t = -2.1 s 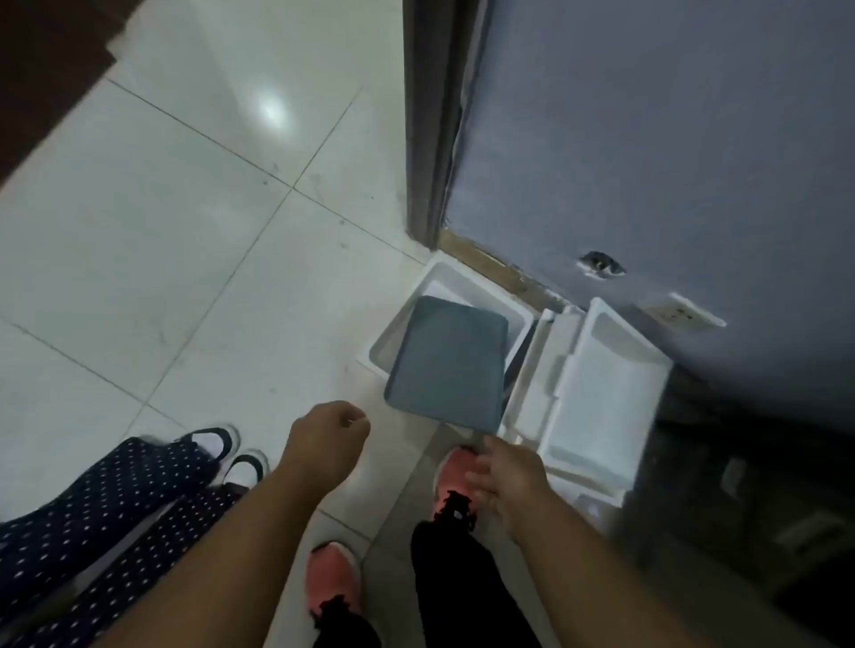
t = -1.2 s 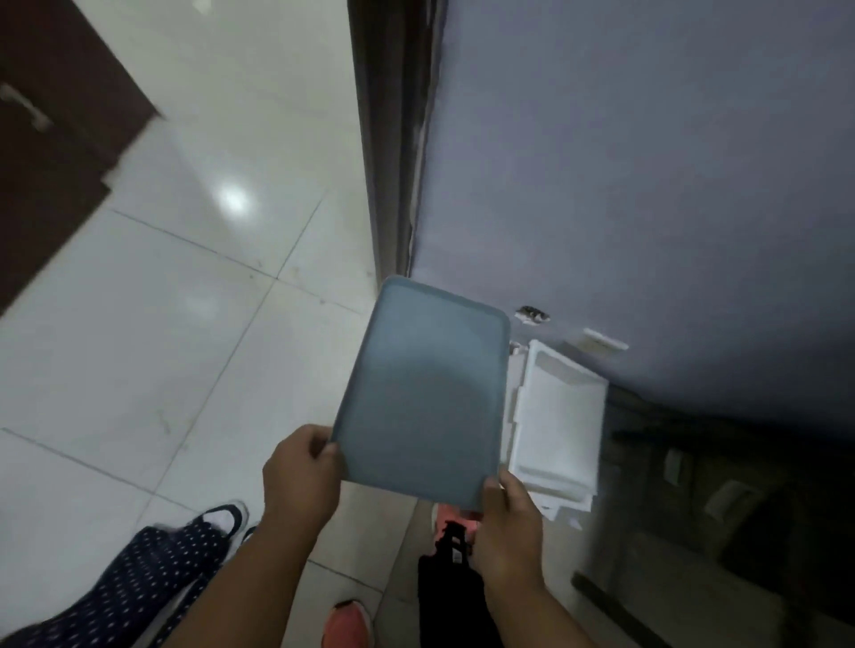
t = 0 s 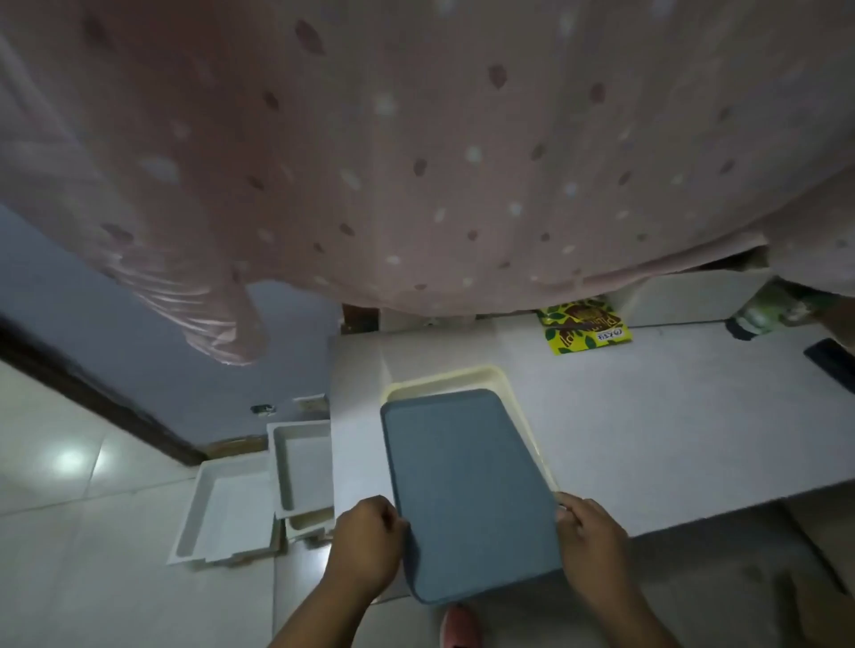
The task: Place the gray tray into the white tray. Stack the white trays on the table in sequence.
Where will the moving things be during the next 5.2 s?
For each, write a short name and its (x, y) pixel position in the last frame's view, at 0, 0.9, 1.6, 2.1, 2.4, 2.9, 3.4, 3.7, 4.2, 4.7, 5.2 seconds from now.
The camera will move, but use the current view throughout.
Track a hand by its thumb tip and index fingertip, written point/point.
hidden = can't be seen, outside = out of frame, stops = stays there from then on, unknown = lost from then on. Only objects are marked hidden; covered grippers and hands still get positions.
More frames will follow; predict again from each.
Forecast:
gray flat tray: (468, 489) (483, 494) (472, 482) (465, 462) (465, 462) (465, 462) (465, 462) (465, 462) (465, 462) (465, 462) hidden
cream shallow tray: (481, 383) (481, 383) (448, 374) (446, 379) (446, 379) (446, 379) (446, 379) (446, 379) (446, 379) (446, 379) hidden
white deep plastic tray: (305, 468) (305, 468) (305, 468) (305, 468) (305, 468) (305, 468) (301, 462) (308, 462) (196, 491) (219, 553) (480, 495)
left hand: (398, 517)/(398, 530) (400, 442)/(374, 428) (390, 395)/(387, 390) (318, 475)/(319, 486) outside (120, 646)/outside (254, 465)/(253, 469) (274, 456)/(267, 455) (96, 468)/(78, 455) (85, 564)/(27, 608) (383, 472)/(364, 494)
right hand: (563, 511)/(546, 504) (524, 422)/(528, 403) (490, 377)/(497, 369) (470, 432)/(472, 423) outside (210, 630)/(196, 641) (294, 501)/(290, 512) (294, 508)/(299, 508) (234, 534)/(248, 523) (291, 557)/(305, 556) (572, 482)/(573, 463)

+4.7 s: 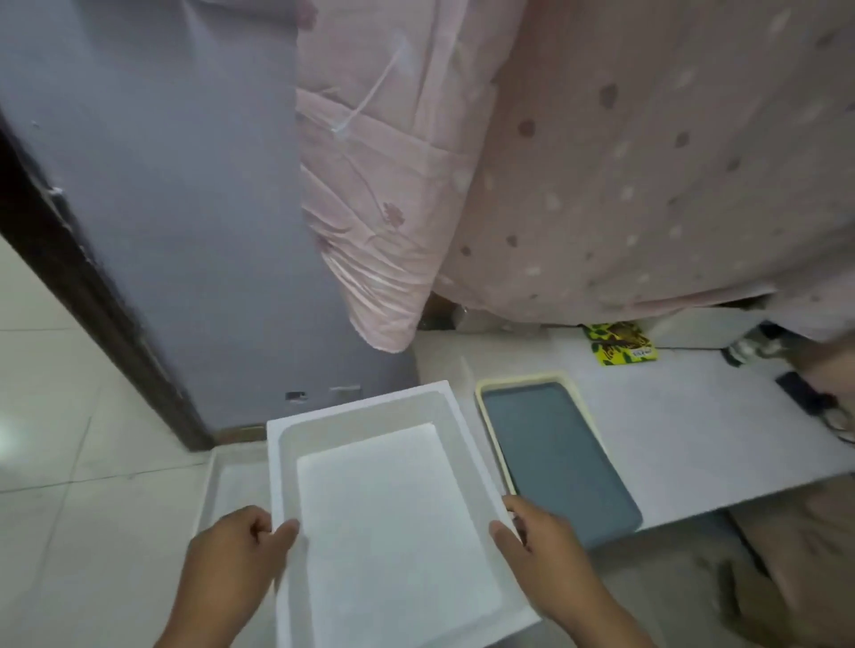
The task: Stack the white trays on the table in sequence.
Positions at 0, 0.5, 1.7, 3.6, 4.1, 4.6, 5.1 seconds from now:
white deep plastic tray: (394, 521) (585, 480) (552, 454) hidden hidden (568, 412) (568, 412)
white deep plastic tray: (320, 460) (320, 460) (320, 460) (371, 471) (387, 472) (282, 520) (385, 466)
left hand: (293, 526)/(263, 563) (536, 455)/(527, 473) (515, 415)/(502, 406) (308, 500)/(308, 503) (318, 490)/(316, 487) (199, 549)/(207, 539) (291, 556)/(309, 495)
right hand: (494, 521)/(492, 522) (678, 470)/(669, 456) (631, 412)/(620, 387) unknown

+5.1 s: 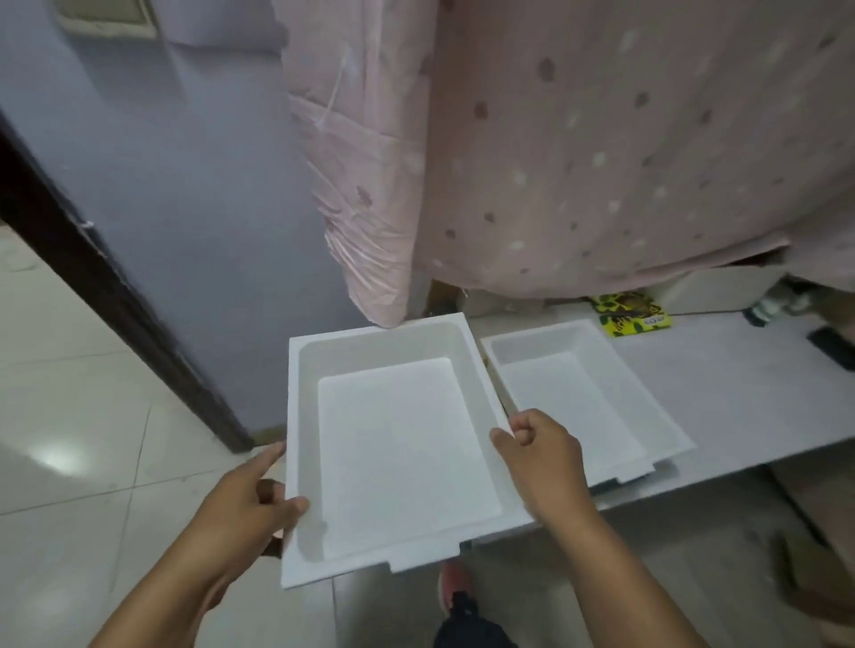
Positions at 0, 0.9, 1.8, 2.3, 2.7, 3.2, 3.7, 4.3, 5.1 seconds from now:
white deep plastic tray: (401, 448) (563, 407) (574, 379) stops
white deep plastic tray: (289, 487) (289, 487) (289, 487) (289, 487) (289, 487) (289, 485) (286, 486) (253, 464) (540, 414)
left hand: (300, 511)/(313, 460) (568, 401)/(534, 377) (464, 463)/(457, 454) outside outside (240, 520)/(235, 524) (230, 525)/(237, 525) (164, 546)/(162, 551) (531, 501)/(498, 497)
right hand: (496, 432)/(505, 440) (689, 362)/(688, 370) (553, 379)/(545, 373) outside (324, 536)/(322, 544) (329, 490)/(330, 495) (326, 485)/(323, 490) (316, 441)/(309, 451) (641, 402)/(636, 389)

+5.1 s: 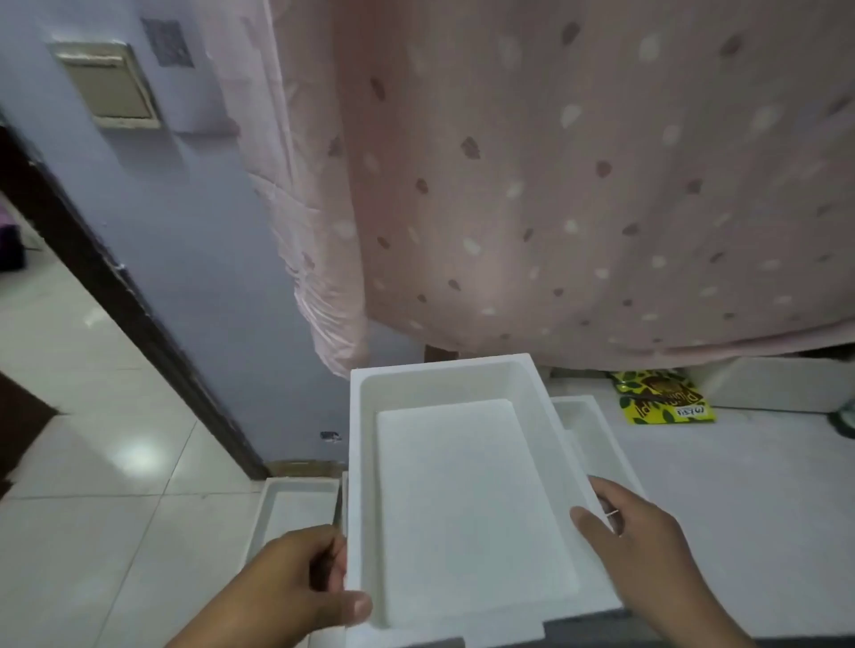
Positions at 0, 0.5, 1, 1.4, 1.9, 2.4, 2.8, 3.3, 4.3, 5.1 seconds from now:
white deep plastic tray: (468, 505) (561, 477) (566, 489) stops
white deep plastic tray: (372, 501) (372, 501) (372, 501) (372, 501) (372, 501) (367, 503) (393, 517) (363, 521) (386, 515) (552, 465)
left hand: (372, 614)/(335, 599) (502, 542)/(485, 538) (435, 512)/(427, 514) (225, 641)/outside (178, 626)/(183, 636) (298, 537)/(303, 542) (346, 523)/(344, 522) (305, 516)/(304, 518) (237, 536)/(228, 532) (480, 472)/(486, 483)
right hand: (575, 515)/(564, 498) (666, 492)/(652, 480) (596, 477)/(597, 450) outside (245, 628)/(250, 646) (364, 523)/(370, 518) (412, 514)/(430, 510) (391, 506)/(397, 516) (483, 493)/(482, 506) (682, 469)/(670, 462)

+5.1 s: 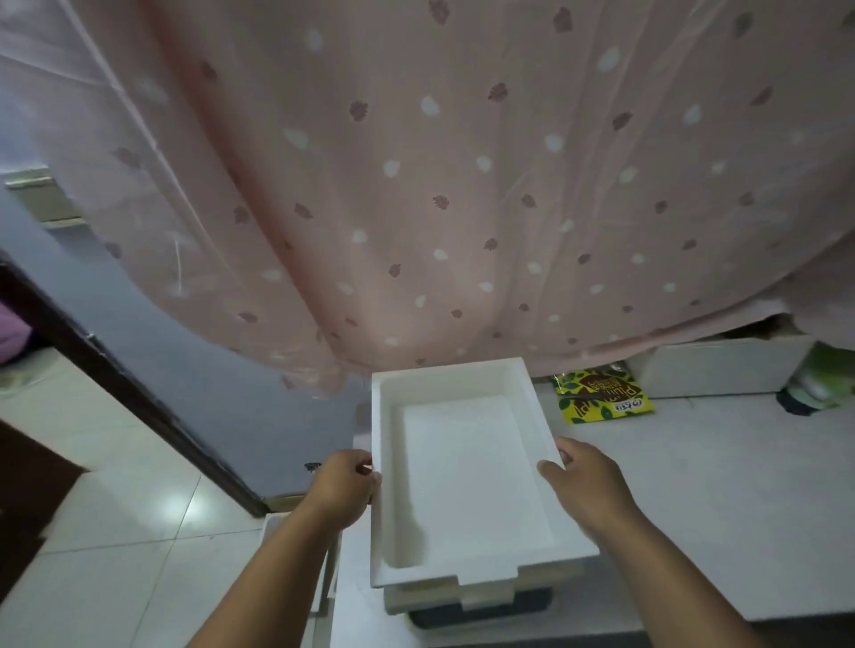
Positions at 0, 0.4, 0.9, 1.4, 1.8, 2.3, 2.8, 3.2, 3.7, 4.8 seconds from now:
white deep plastic tray: (468, 470) (469, 489) stops
white deep plastic tray: (274, 532) (274, 532) (274, 532) (274, 532) (274, 532) (274, 532) (289, 556) (259, 543) (187, 492) (425, 426)
left hand: (368, 481)/(375, 491) (372, 489)/(366, 475) (301, 467)/(314, 484) (113, 647)/outside outside (226, 589)/(228, 595) (243, 598)/(245, 597) (199, 595)/(203, 595) (47, 572)/(51, 563) (299, 516)/(317, 514)
right hand: (543, 459)/(536, 454) (544, 467)/(544, 462) (445, 448)/(443, 441) outside (155, 647)/outside (288, 571)/(286, 575) (318, 557)/(318, 562) (293, 534)/(289, 538) (215, 478)/(212, 479) (500, 425)/(494, 423)

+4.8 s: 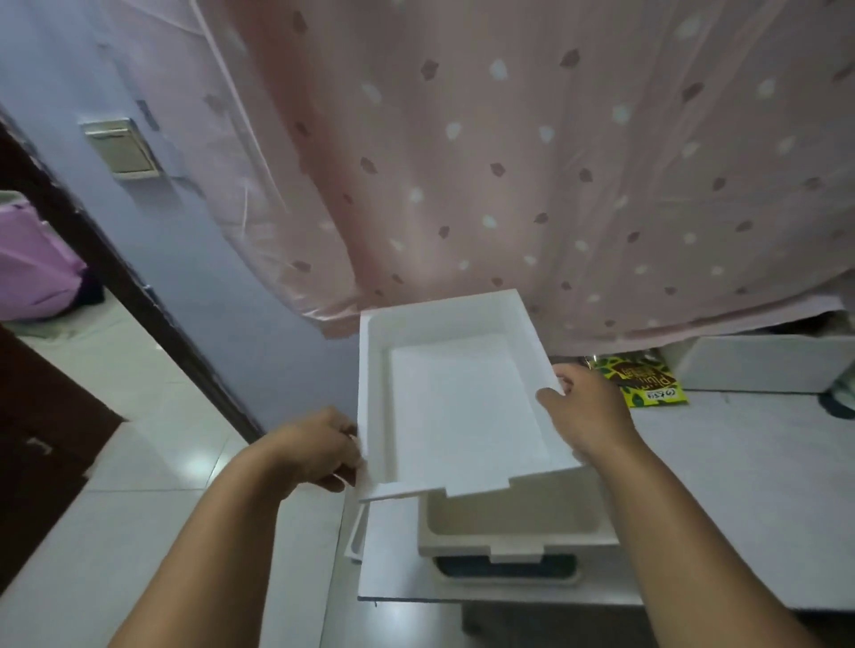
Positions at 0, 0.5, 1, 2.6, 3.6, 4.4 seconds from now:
white deep plastic tray: (461, 394) (499, 441) (506, 460) stops
white deep plastic tray: (357, 534) (357, 534) (357, 534) (414, 527) (182, 410) (454, 384)
left hand: (349, 458)/(365, 458) (400, 484)/(417, 485) (312, 417)/(312, 404) (358, 527)/(360, 525) (64, 460)/(72, 440) (338, 385)/(344, 385)
right hand: (545, 392)/(538, 389) (581, 439)/(581, 443) (473, 404)/(483, 383) (424, 522)/(430, 533) (215, 409)/(217, 398) (556, 367)/(571, 397)

